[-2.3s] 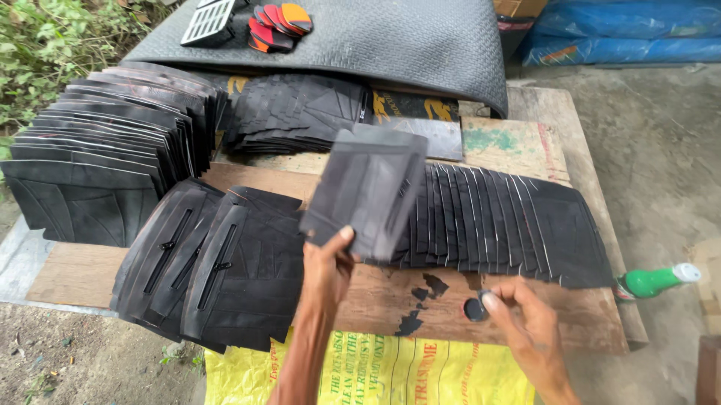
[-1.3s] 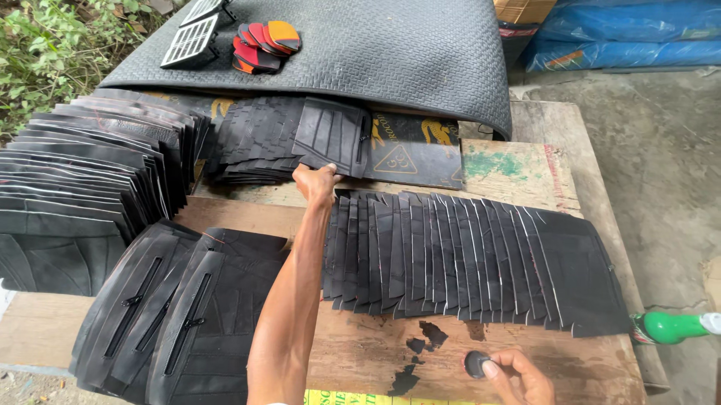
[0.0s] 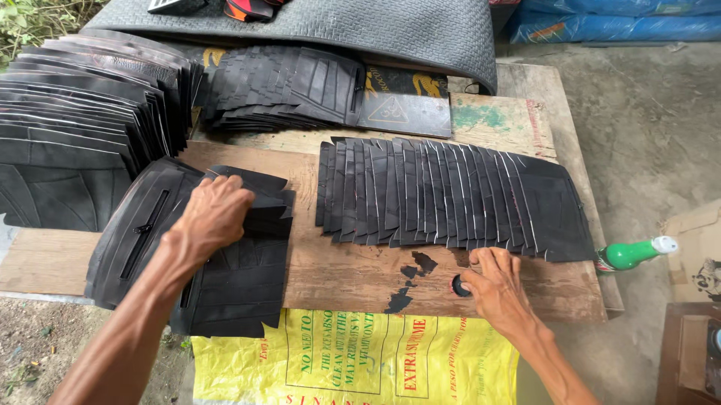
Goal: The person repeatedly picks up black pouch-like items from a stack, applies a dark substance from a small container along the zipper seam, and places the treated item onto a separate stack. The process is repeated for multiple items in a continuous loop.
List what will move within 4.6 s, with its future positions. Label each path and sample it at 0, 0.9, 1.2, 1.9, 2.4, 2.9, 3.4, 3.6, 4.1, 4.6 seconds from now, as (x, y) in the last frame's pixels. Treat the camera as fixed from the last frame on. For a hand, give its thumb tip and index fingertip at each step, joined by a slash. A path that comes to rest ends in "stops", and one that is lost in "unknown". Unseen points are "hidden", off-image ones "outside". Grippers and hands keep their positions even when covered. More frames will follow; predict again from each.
black zippered leather pouch panel: (234, 250) (196, 237) (269, 191) (398, 223) (398, 222) (391, 217) (390, 214) (399, 222) (399, 234) (374, 228)
small black applicator sponge: (463, 281) (462, 284) (460, 279) (430, 242) (423, 253) (403, 292) (405, 290) (421, 260) (432, 242) (458, 282)
left hand: (234, 208)/(243, 202) (147, 253)/(146, 250) (248, 248)/(243, 243) (386, 275)/(393, 266) (386, 274)/(391, 264) (384, 267)/(389, 263) (383, 266)/(388, 262) (386, 277)/(392, 271) (381, 296)/(387, 291) (360, 285)/(365, 280)
right hand: (467, 288)/(465, 279) (467, 288)/(469, 282) (466, 282)/(469, 273) (433, 246)/(429, 242) (423, 262)/(420, 261) (406, 293)/(411, 288) (409, 296)/(413, 292) (422, 264)/(425, 265) (431, 252)/(430, 250) (459, 283)/(458, 275)

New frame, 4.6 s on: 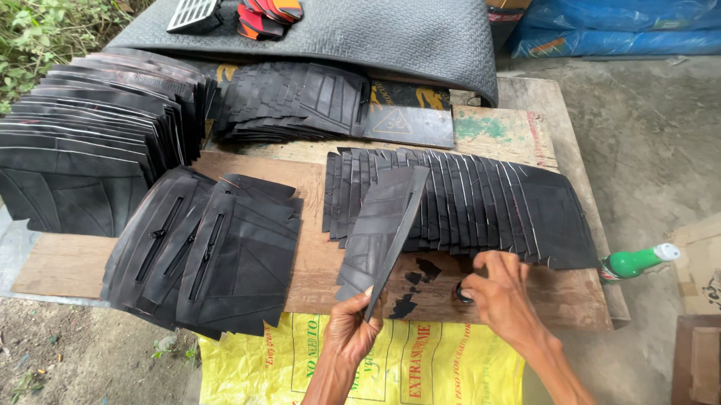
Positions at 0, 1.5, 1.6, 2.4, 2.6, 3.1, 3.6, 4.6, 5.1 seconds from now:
black zippered leather pouch panel: (382, 236) (415, 275) (415, 275) (409, 268) (408, 265) (402, 260) (409, 268) (406, 255) (411, 242)
small black applicator sponge: (465, 290) (475, 226) (477, 226) (457, 240) (456, 240) (434, 269) (469, 230) (448, 251) (425, 283)
left hand: (368, 292)/(372, 287) (386, 331)/(397, 326) (386, 332)/(397, 327) (388, 323)/(396, 319) (388, 322)/(394, 317) (386, 313)/(389, 309) (383, 325)/(390, 321) (386, 310)/(391, 308) (392, 295)/(395, 290)
right hand: (466, 291)/(465, 284) (479, 234)/(476, 229) (482, 230)/(478, 225) (459, 247)/(448, 250) (458, 245)/(449, 248) (435, 275)/(436, 278) (471, 235)/(468, 237) (452, 257)/(445, 257) (428, 286)/(427, 286)

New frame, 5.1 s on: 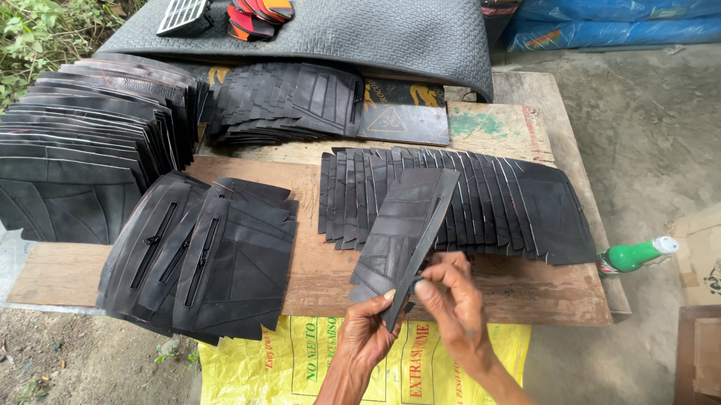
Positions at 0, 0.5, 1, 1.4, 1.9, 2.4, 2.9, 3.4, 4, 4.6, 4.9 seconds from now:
black zippered leather pouch panel: (406, 241) (396, 225) (310, 121) (347, 105) (345, 99) (332, 97) stops
black zippered leather pouch panel: (237, 260) (237, 260) (237, 260) (237, 260) (237, 260) (237, 260) (237, 260) (239, 256) (264, 224) (351, 211) (395, 220)
small black applicator sponge: (419, 282) (402, 307) (472, 299) (476, 313) (477, 317) (479, 294) (470, 288) (469, 288) (463, 287) (456, 271) (432, 252)
left hand: (388, 295)/(391, 289) (385, 278)/(393, 273) (317, 166)/(308, 160) (352, 133)/(340, 128) (343, 130)/(341, 135) (324, 136)/(315, 129) (242, 240)/(245, 200) (242, 230)/(253, 222) (243, 231)/(233, 213) (328, 265)/(319, 245) (387, 274)/(387, 256)
right hand: (422, 286)/(421, 286) (403, 313)/(408, 310) (478, 304)/(479, 303) (480, 315)/(484, 313) (480, 314)/(483, 314) (485, 296)/(490, 288) (474, 293)/(473, 281) (475, 292)/(472, 284) (469, 291)/(470, 283) (456, 272)/(451, 267) (439, 257)/(432, 255)

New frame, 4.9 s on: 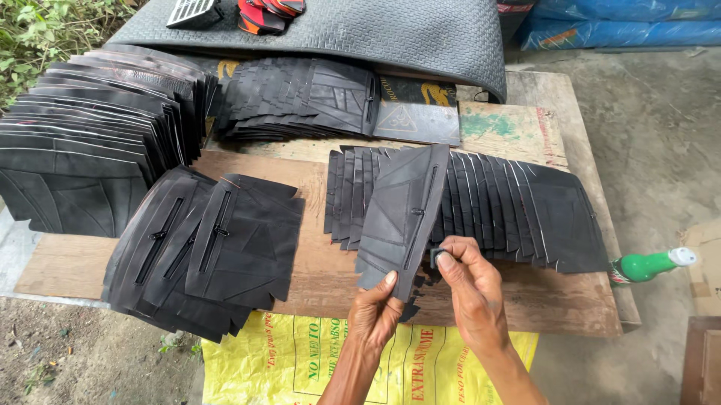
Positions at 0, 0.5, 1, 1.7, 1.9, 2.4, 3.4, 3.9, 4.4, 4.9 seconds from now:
black zippered leather pouch panel: (402, 220) (410, 220) (411, 214) (416, 219) (408, 218) (415, 229) (413, 236) (402, 233) (394, 228) (401, 242)
small black applicator sponge: (438, 255) (427, 270) (428, 269) (438, 260) (414, 302) (445, 248) (455, 238) (442, 277) (474, 289) (475, 292)
left hand: (392, 275)/(393, 256) (397, 273)/(397, 255) (396, 268)/(395, 249) (401, 271)/(404, 256) (395, 269)/(399, 255) (397, 284)/(400, 264) (393, 292)/(392, 268) (384, 289)/(386, 267) (371, 286)/(381, 268) (375, 298)/(374, 301)
right hand: (446, 261)/(439, 258) (432, 270)/(428, 274) (427, 279)/(428, 280) (443, 264)/(442, 266) (423, 296)/(426, 296) (446, 254)/(445, 253) (457, 244)/(457, 245) (446, 281)/(448, 278) (481, 294)/(474, 285) (476, 293)/(479, 285)

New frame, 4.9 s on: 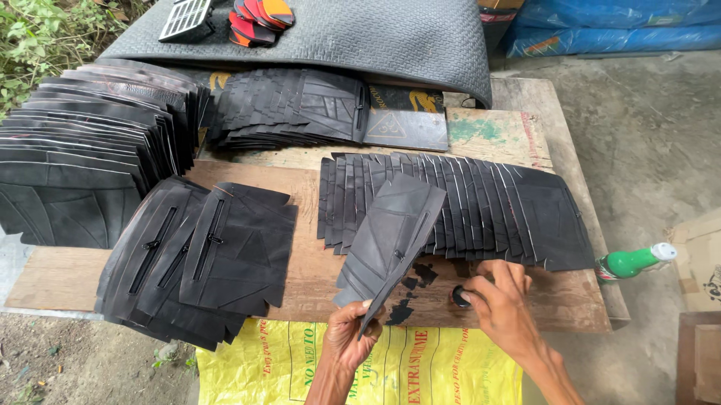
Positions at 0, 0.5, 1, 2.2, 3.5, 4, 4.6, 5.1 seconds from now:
black zippered leather pouch panel: (390, 247) (405, 259) (407, 259) (405, 254) (403, 243) (402, 239) (401, 233) (405, 229)
small black applicator sponge: (463, 294) (474, 225) (470, 224) (456, 241) (443, 253) (432, 269) (417, 285) (420, 279)
left hand: (365, 304)/(364, 307) (377, 317)/(378, 318) (376, 316)/(378, 318) (377, 312)/(383, 311) (381, 302)/(385, 285) (383, 298)/(385, 271) (385, 290)/(387, 265) (387, 284)/(391, 262)
right hand: (464, 295)/(467, 287) (478, 228)/(473, 222) (473, 230)/(469, 227) (460, 245)/(453, 243) (446, 259)/(445, 262) (437, 269)/(437, 271) (422, 284)/(424, 284) (425, 280)/(425, 278)

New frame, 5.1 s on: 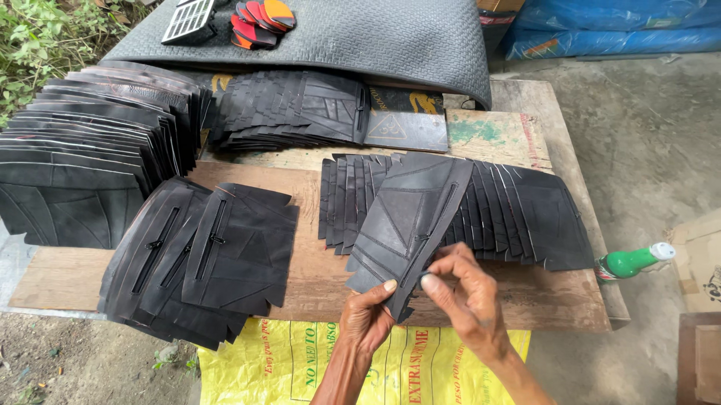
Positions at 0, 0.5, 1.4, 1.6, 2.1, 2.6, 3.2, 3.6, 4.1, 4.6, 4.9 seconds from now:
black zippered leather pouch panel: (409, 230) (407, 223) (405, 223) (415, 243) (416, 249) (415, 238) (409, 232) (332, 147) (352, 115) (344, 110) (343, 110)
small black applicator sponge: (425, 278) (424, 276) (411, 312) (495, 229) (483, 223) (455, 248) (419, 292) (489, 291) (488, 308) (483, 309) (482, 309)
left hand: (391, 283)/(395, 262) (391, 277)/(395, 258) (388, 278)/(393, 270) (381, 301)/(385, 299) (383, 305)/(395, 300) (389, 292)/(395, 268) (389, 282)/(394, 264) (332, 193)/(328, 187) (357, 138)/(344, 132) (346, 138)/(338, 146) (343, 138)/(340, 141)
right hand: (430, 279)/(430, 278) (424, 286)/(424, 284) (423, 309)/(428, 307) (501, 233)/(496, 224) (487, 227)/(480, 221) (458, 252)/(455, 255) (421, 298)/(422, 295) (496, 297)/(496, 294) (492, 313)/(492, 310) (488, 314)/(489, 310) (487, 313)/(487, 311)

